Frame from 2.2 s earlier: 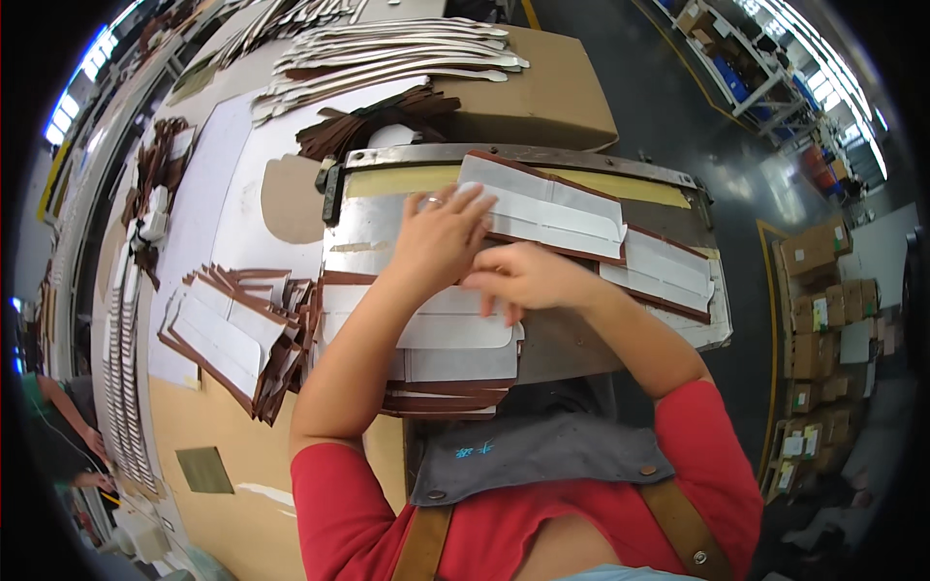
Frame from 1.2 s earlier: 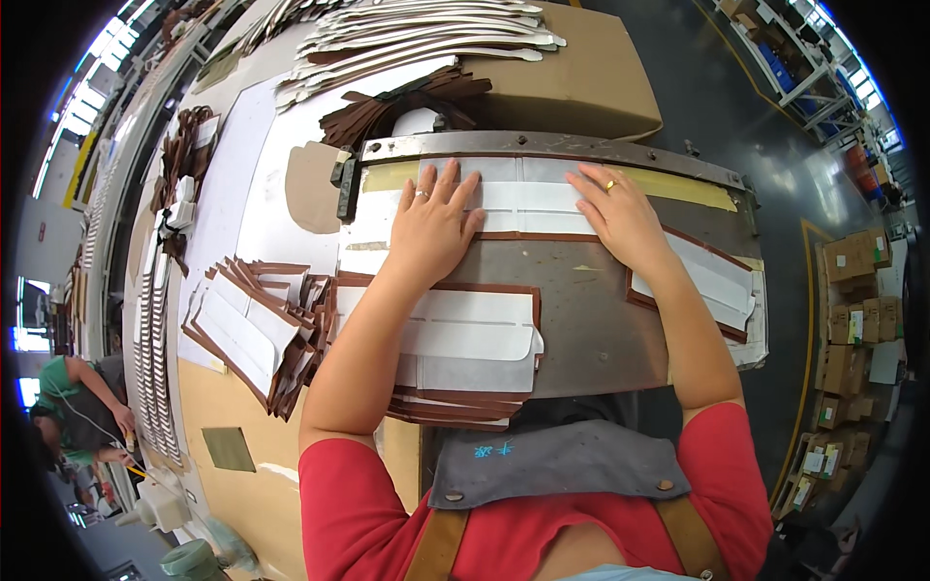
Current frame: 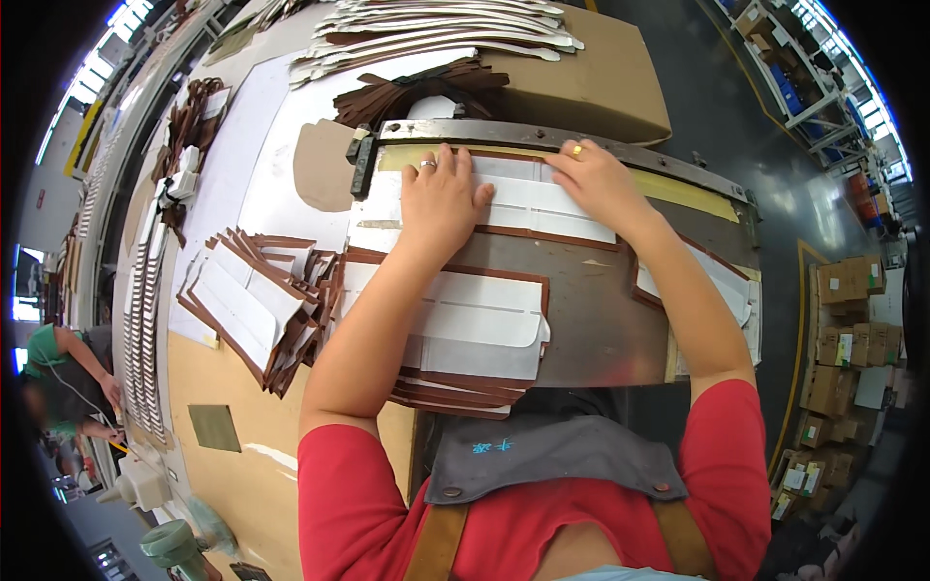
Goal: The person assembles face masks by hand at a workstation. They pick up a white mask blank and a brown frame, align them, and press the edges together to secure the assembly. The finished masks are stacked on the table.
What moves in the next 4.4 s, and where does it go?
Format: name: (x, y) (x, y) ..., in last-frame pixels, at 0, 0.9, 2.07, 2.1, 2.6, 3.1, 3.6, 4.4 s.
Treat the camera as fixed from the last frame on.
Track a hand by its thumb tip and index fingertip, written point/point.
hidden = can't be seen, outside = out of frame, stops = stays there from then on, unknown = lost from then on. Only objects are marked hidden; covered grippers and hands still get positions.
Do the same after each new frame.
brown leather panel with white lining: (527, 196) (691, 267) (706, 285) (706, 285) (699, 286) (735, 230) (687, 227) (654, 238)
brown leather panel with white lining: (440, 318) (440, 318) (489, 219) (478, 221) stops
left hand: (486, 185)/(460, 150) (455, 143)/(444, 129) (424, 119)/(432, 101) (426, 122)/(434, 103) (503, 129)/(509, 128) (680, 230)/(677, 194) (617, 215)/(622, 195) (563, 232)/(569, 210)
right hand: (556, 174)/(548, 157) (770, 272)/(771, 276) (591, 209)/(598, 192) (598, 218)/(608, 196) (682, 285)/(684, 274) (796, 285)/(795, 256) (764, 273)/(762, 266) (745, 275)/(742, 267)

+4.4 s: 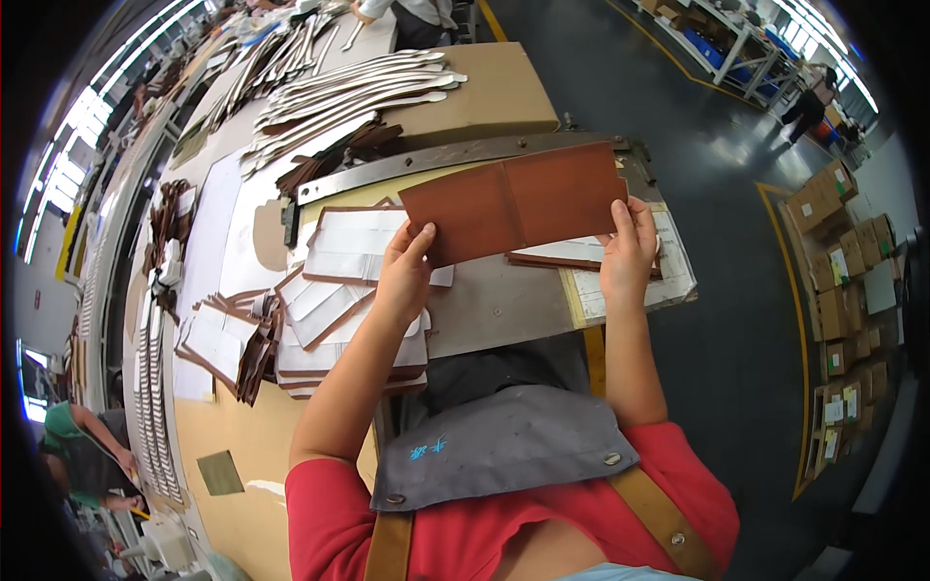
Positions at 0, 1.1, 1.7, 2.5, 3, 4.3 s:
brown leather panel with white lining: (513, 205) (428, 304) (429, 305) (428, 306) (429, 305) (594, 270)
left hand: (430, 227)/(436, 210) (506, 332)/(513, 298) (507, 331)/(513, 301) (506, 334)/(510, 304) (508, 333)/(515, 299) (532, 416)/(541, 342)
right hand: (619, 201)/(617, 197) (532, 299)/(528, 290) (543, 279)/(533, 274) (534, 305)/(520, 294) (545, 308)/(527, 295) (625, 219)/(611, 208)

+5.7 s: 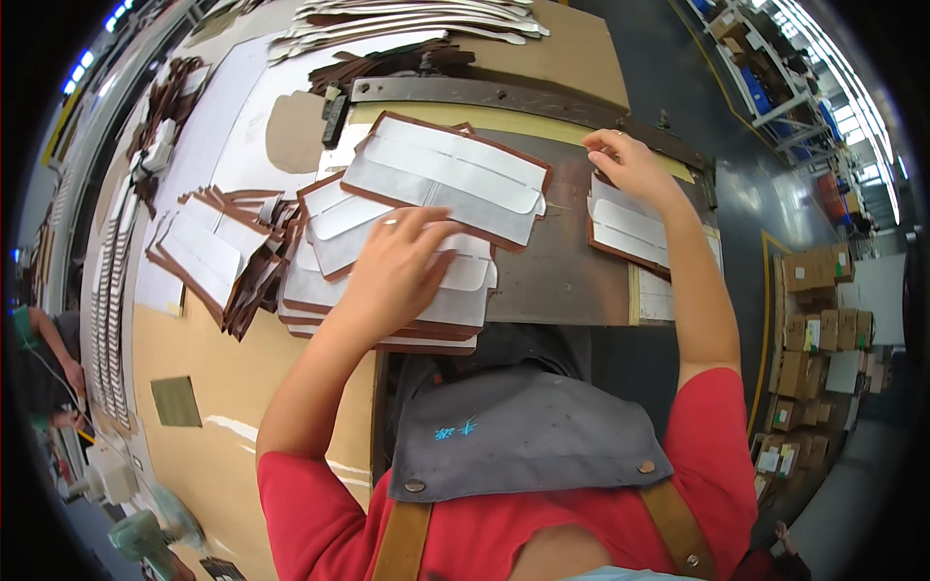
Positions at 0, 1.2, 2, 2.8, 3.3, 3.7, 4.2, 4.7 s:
brown leather panel with white lining: (448, 177) (448, 177) (488, 147) stops
left hand: (446, 255)/(456, 230) (559, 253)/(564, 227) (454, 151)/(453, 120) (446, 150)/(452, 119) (445, 149)/(452, 118) (444, 148)/(451, 118) (444, 147)/(448, 120) (441, 153)/(445, 125)
right hand: (592, 160)/(588, 150) (575, 185)/(575, 162) (545, 143)/(539, 122) (552, 163)/(551, 140) (573, 151)/(573, 132) (558, 164)/(557, 142) (555, 166)/(557, 141) (556, 172)/(558, 143)

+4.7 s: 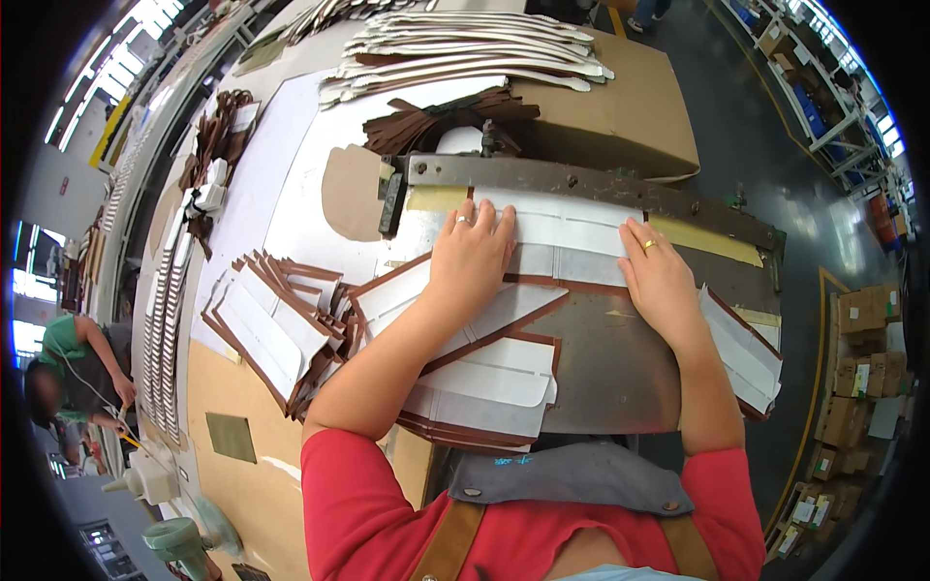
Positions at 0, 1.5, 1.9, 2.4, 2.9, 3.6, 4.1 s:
brown leather panel with white lining: (558, 241) (553, 241) (558, 242) (560, 252) (563, 240) (566, 166) (734, 355)
brown leather panel with white lining: (472, 309) (472, 309) (472, 309) (472, 309) (472, 309) (472, 309) (525, 249)
left hand: (505, 240)/(509, 207) (485, 219)/(478, 187) (487, 220)/(473, 185) (476, 209)/(479, 172) (470, 193)/(465, 155) (452, 160)/(445, 130) (498, 229)/(498, 209)
right hand: (624, 261)/(627, 228) (626, 228)/(626, 212) (641, 228)/(646, 214) (647, 238)/(659, 235) (655, 228)/(657, 225) (626, 142)/(622, 131) (575, 292)/(573, 300)

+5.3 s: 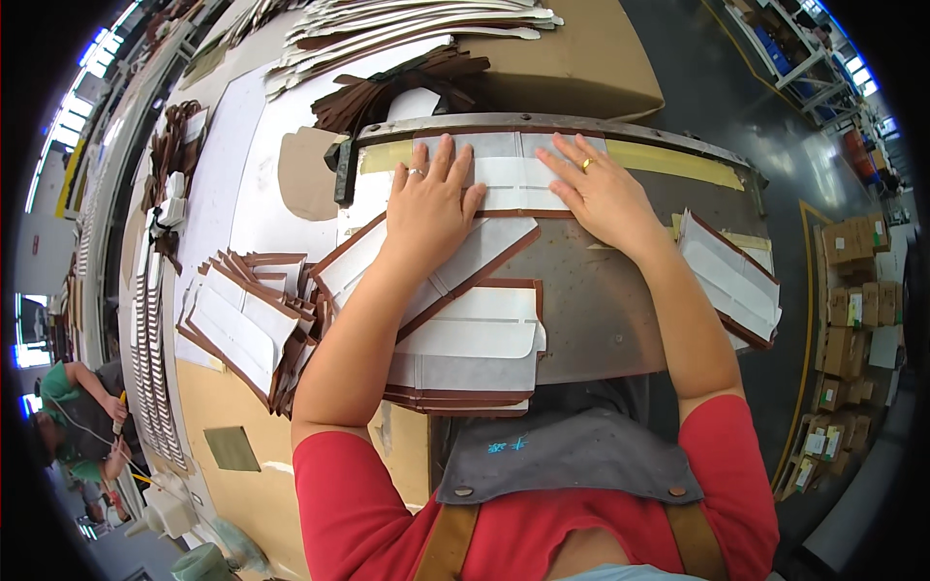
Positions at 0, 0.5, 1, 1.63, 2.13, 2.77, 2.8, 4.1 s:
brown leather panel with white lining: (516, 174) (517, 171) (519, 176) (498, 177) (497, 178) (506, 177) (509, 177) (582, 287)
left hand: (478, 186)/(463, 146) (478, 189)/(466, 150) (474, 193)/(466, 155) (459, 181)/(444, 151) (438, 169)/(415, 137) (435, 167)/(438, 137) (435, 167)/(438, 137) (508, 197)/(510, 175)

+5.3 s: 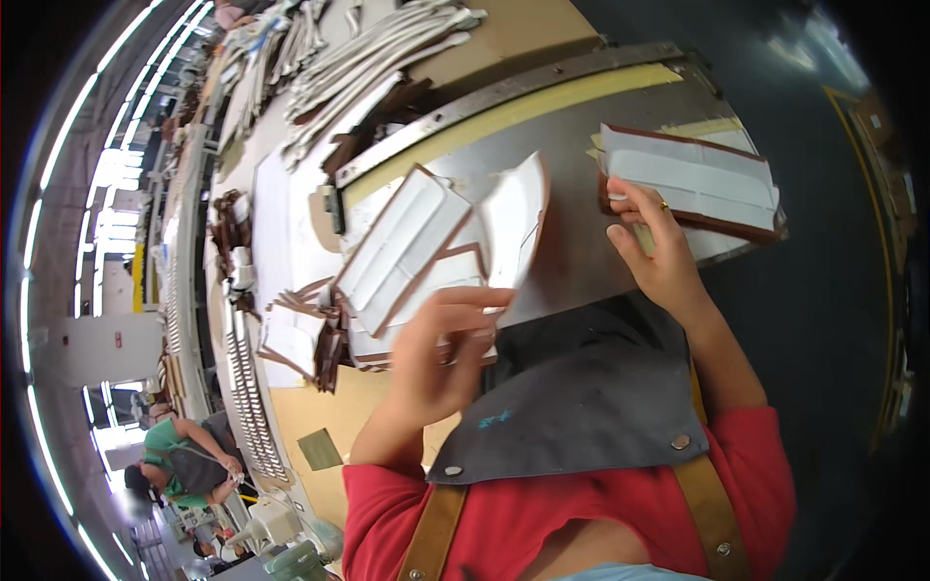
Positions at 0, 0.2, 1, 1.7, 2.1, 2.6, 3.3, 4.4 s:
brown leather panel with white lining: (514, 232) (459, 254) (463, 253) (438, 259) (485, 268) stops
left hand: (488, 328)/(487, 317) (356, 304)/(335, 280) (362, 289)/(371, 284) (487, 317)/(484, 288) (568, 293)/(574, 258) stops
right hand: (609, 228)/(613, 186) (561, 191)/(557, 167) (557, 173)/(545, 190) (593, 190)/(581, 195) (600, 255)/(595, 246) (604, 221)/(601, 216) (599, 255)/(574, 240) (608, 264)/(593, 252)

